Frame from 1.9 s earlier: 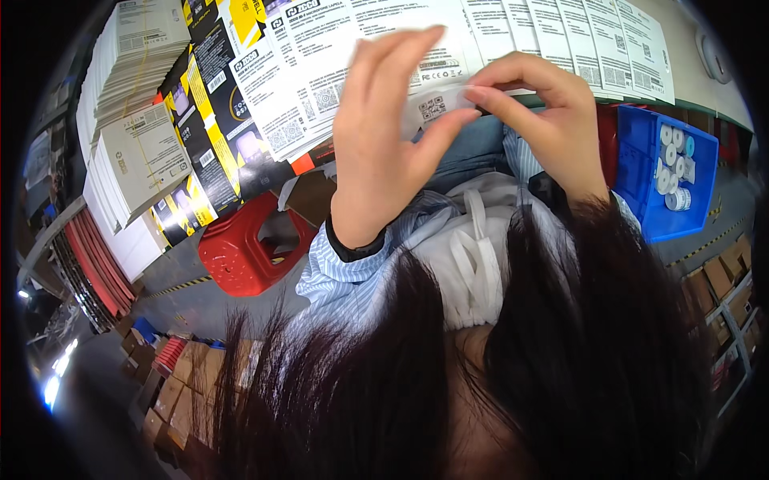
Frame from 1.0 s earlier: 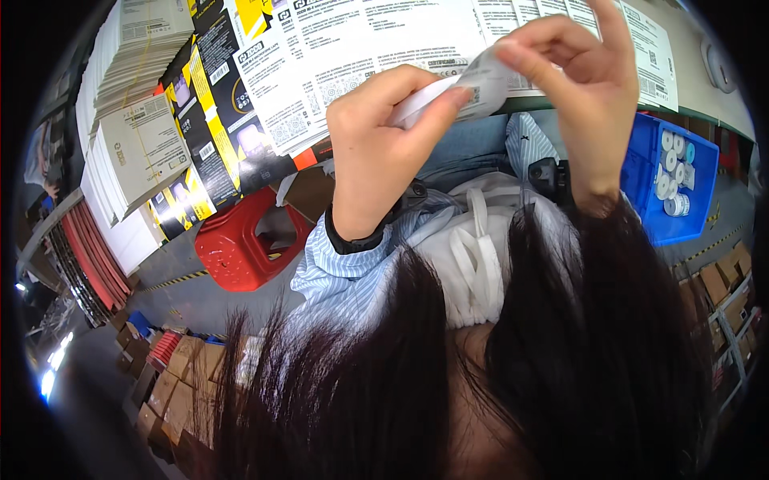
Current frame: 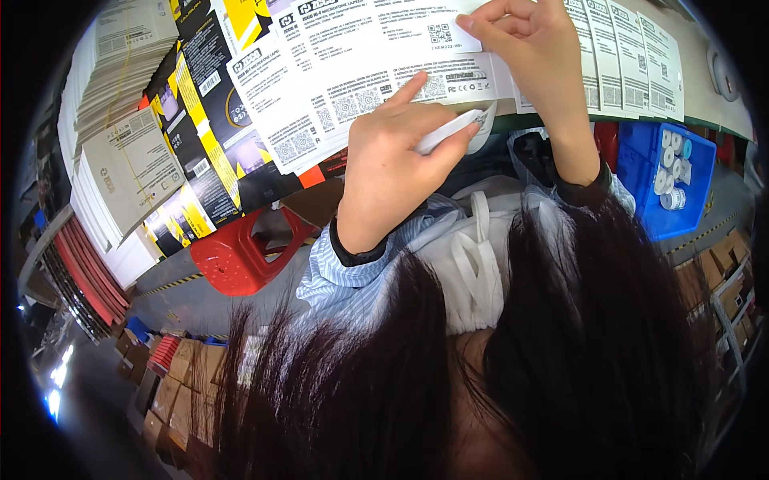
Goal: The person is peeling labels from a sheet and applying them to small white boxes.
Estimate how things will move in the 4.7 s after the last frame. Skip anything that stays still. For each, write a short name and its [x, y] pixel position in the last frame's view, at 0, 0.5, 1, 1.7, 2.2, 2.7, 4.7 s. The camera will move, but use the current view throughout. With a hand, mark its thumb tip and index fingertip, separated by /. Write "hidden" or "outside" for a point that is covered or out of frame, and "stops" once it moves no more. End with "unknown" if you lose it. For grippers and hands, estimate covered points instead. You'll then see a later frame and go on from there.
white label backing strip: [457, 127] [460, 135] [454, 154] [457, 154] [456, 154] [422, 152] [401, 130]
flat white printed carton: [433, 44] [433, 48] [472, 82] [472, 82] [472, 82] hidden hidden
flat white printed carton: [346, 53] [346, 53] [346, 53] [346, 53] [346, 53] [381, 67] hidden
white QR code label: [448, 36] [448, 33] [503, 51] hidden hidden hidden hidden
left hand: [470, 125]/[464, 119] [468, 136]/[457, 127] [454, 153]/[447, 152] [463, 153]/[447, 155] [459, 153]/[449, 150] [427, 151]/[419, 146] [433, 125]/[409, 103]
right hand: [466, 25]/outside [479, 22]/outside [492, 40]/[493, 1] [429, 30]/[434, 30] [421, 35]/[445, 27] [419, 60]/[400, 9] [441, 118]/[434, 16]

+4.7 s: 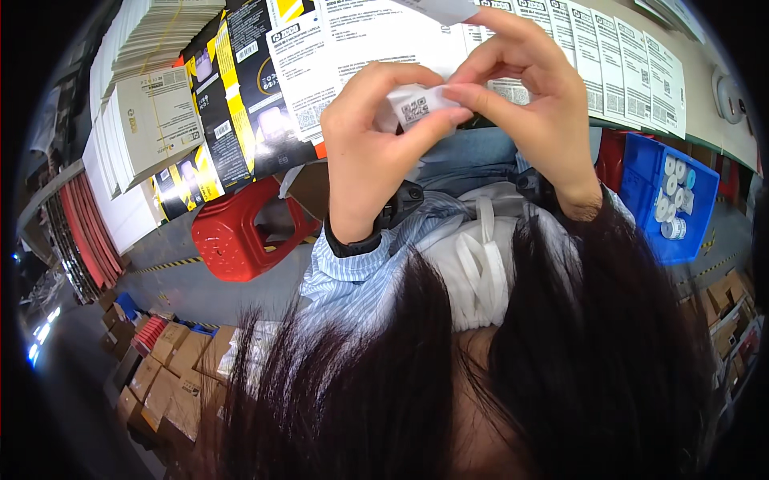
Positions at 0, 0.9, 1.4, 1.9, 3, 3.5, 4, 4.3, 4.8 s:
white label backing strip: [418, 106] [417, 122] [419, 122] [438, 125] [453, 153] [451, 154] [449, 152] [452, 141] [475, 152]
flat white printed carton: [384, 36] [384, 36] [384, 36] [393, 45] [479, 77] [479, 77] hidden hidden hidden
flat white printed carton: hidden [313, 72] [313, 72] [313, 72] [313, 72] [313, 72] [313, 72] [418, 47] [448, 27]
white QR code label: [417, 108] [394, 37] [397, 37] [393, 34] hidden hidden hidden hidden hidden
white QR code label: [442, 8] hidden hidden hidden [426, 35] [420, 37] [416, 36] [427, 32] [465, 30]
left hand: [447, 105]/[428, 84] [421, 114]/[409, 110] [425, 117]/[411, 112] [438, 123]/[425, 121] [445, 154]/[431, 153] [445, 154]/[430, 154] [448, 153]/[431, 151] [452, 142]/[437, 141] [475, 148]/[463, 138]
right hand: [454, 99]/[456, 13] [411, 27]/outside [411, 28]/outside [442, 25]/outside [445, 33]/[451, 39] [435, 38]/[453, 41] [424, 28]/[462, 26] [461, 12]/outside [439, 95]/[415, 43]

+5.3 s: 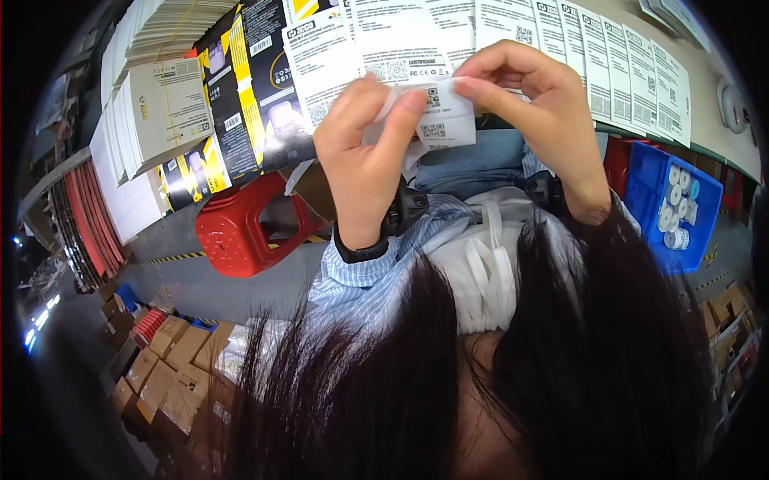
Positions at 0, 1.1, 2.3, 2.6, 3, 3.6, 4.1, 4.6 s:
white label backing strip: [435, 114] [438, 97] [434, 159] [435, 166] [438, 168] hidden hidden hidden
white QR code label: [442, 131] [441, 94] [418, 41] [412, 34] [417, 34] [411, 34] [404, 32] [404, 32]
white QR code label: [440, 96] [477, 10] hidden hidden hidden hidden hidden hidden
left hand: [421, 102]/[405, 95] [458, 95]/[439, 77] [449, 161]/[429, 160] [456, 171]/[440, 157] [452, 172]/[425, 172] [476, 99]/[457, 99] [470, 84]/[449, 94] [480, 86]/[457, 94]
right hand: [463, 88]/[456, 72] [469, 83]/[486, 6] [430, 27]/outside [427, 21]/outside [431, 21]/outside [431, 20]/outside outside outside

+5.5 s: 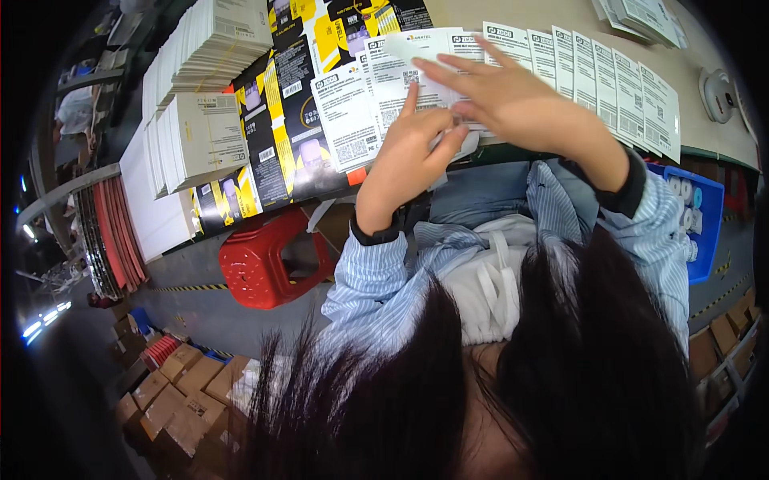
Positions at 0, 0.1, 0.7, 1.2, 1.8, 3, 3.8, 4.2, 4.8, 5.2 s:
white label backing strip: [457, 144] [455, 153] [415, 182] [421, 181] [457, 170] [459, 174] [402, 142] [406, 162] [423, 186] [396, 181]
flat white printed carton: [402, 82] [407, 79] [417, 75] [474, 93] hidden hidden hidden hidden hidden hidden
flat white printed carton: [348, 116] [348, 116] [348, 116] [348, 116] [348, 116] [412, 93] [403, 93] [403, 93] [403, 93] hidden
flat white printed carton: hidden hidden hidden [343, 115] [343, 115] [343, 115] [343, 115] [343, 115] [355, 118] [362, 114]
white QR code label: [405, 49] [407, 59] [345, 66] [425, 54] [429, 80] [420, 84] [406, 86] [406, 86] hidden hidden
white QR code label: hidden hidden hidden hidden hidden hidden [402, 135] [416, 130] [399, 95] [360, 103]
left hand: [461, 134]/[449, 140] [453, 145]/[440, 152] [414, 164]/[406, 173] [422, 173]/[411, 182] [455, 168]/[438, 174] [452, 167]/[437, 174] [416, 141]/[397, 126] [419, 157]/[399, 147] [440, 194]/[430, 172] [416, 184]/[401, 170]
right hand: [460, 105]/[421, 66] [455, 110]/[419, 68] [403, 116]/[361, 80] [474, 114]/[430, 71] [443, 75]/[443, 67] [435, 67]/[454, 43] [427, 128]/[419, 109] [454, 109]/[438, 86] [419, 79]/[422, 72] [384, 91]/[393, 90]

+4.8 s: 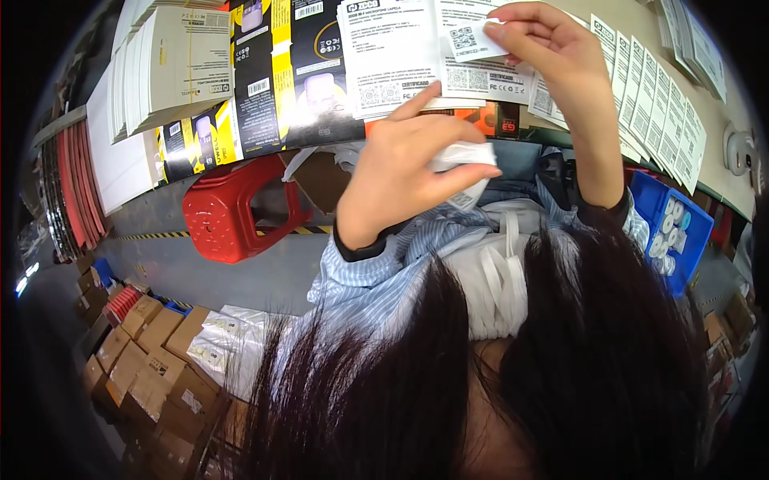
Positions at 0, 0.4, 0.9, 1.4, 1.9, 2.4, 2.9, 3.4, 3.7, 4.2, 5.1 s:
white label backing strip: [463, 156] [424, 142] [426, 149] [424, 144] [394, 140] [380, 121] [341, 71] [346, 88] [335, 84] [417, 139] [428, 192]
small white assembled box: hidden hidden hidden hidden outside outside outside outside hidden [562, 67] [563, 68]
flat white printed carton: [394, 54] [395, 53] [395, 53] [395, 53] [385, 48] [419, 46] [479, 52] [485, 52] [485, 52] hidden hidden
white QR code label: [472, 41] [407, 36] [398, 46] [393, 39] [400, 43] [423, 43] [454, 46] [493, 52] [522, 60] hidden hidden
left hand: [481, 169]/[475, 142] [449, 150]/[432, 129] [454, 158]/[434, 139] [455, 150]/[434, 133] [407, 131]/[407, 128] [356, 107]/[365, 63] outside outside unknown
right hand: [485, 30]/[487, 24] [429, 32]/[440, 34] [422, 40]/[433, 38] [414, 40]/[436, 34] [421, 64]/[421, 19] [449, 107]/[441, 44] [482, 121]/[472, 58] [485, 122]/[469, 57] [619, 80]/[621, 7] [600, 28]/[545, 10] [472, 173]/[449, 136]

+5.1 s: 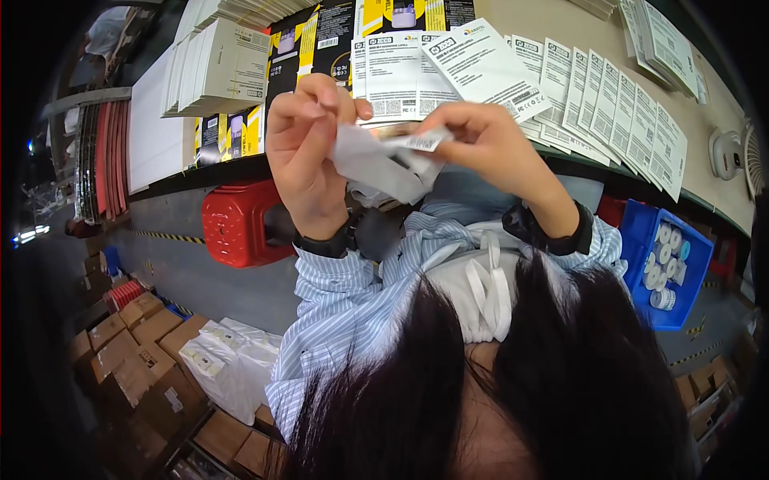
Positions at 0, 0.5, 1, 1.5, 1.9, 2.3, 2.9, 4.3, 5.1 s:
white label backing strip: [384, 158] [449, 150] [437, 182] [451, 146] [471, 135] [455, 132] [501, 163] [491, 171] [413, 117]
small white assembled box: [487, 72] [487, 72] [487, 72] [487, 72] [487, 72] [487, 72] [487, 72] [469, 64] outside
white QR code label: hidden hidden hidden [448, 133] [471, 128] [531, 58] [503, 80] [474, 88] hidden
left hand: [329, 124]/[313, 111] [445, 156]/[427, 110] [442, 147]/[423, 113] [460, 146]/[455, 115] [472, 137]/[467, 102] [485, 134]/[465, 117] [517, 165]/[497, 155] [509, 173]/[496, 169] [414, 104]/[406, 100]
right hand: [427, 157]/[413, 132] [469, 131]/[468, 113] [464, 172]/[443, 118] [472, 141]/[475, 99] [486, 123]/[486, 109] [545, 61]/[545, 53] [505, 64]/[508, 60] [493, 92]/[499, 48] outside

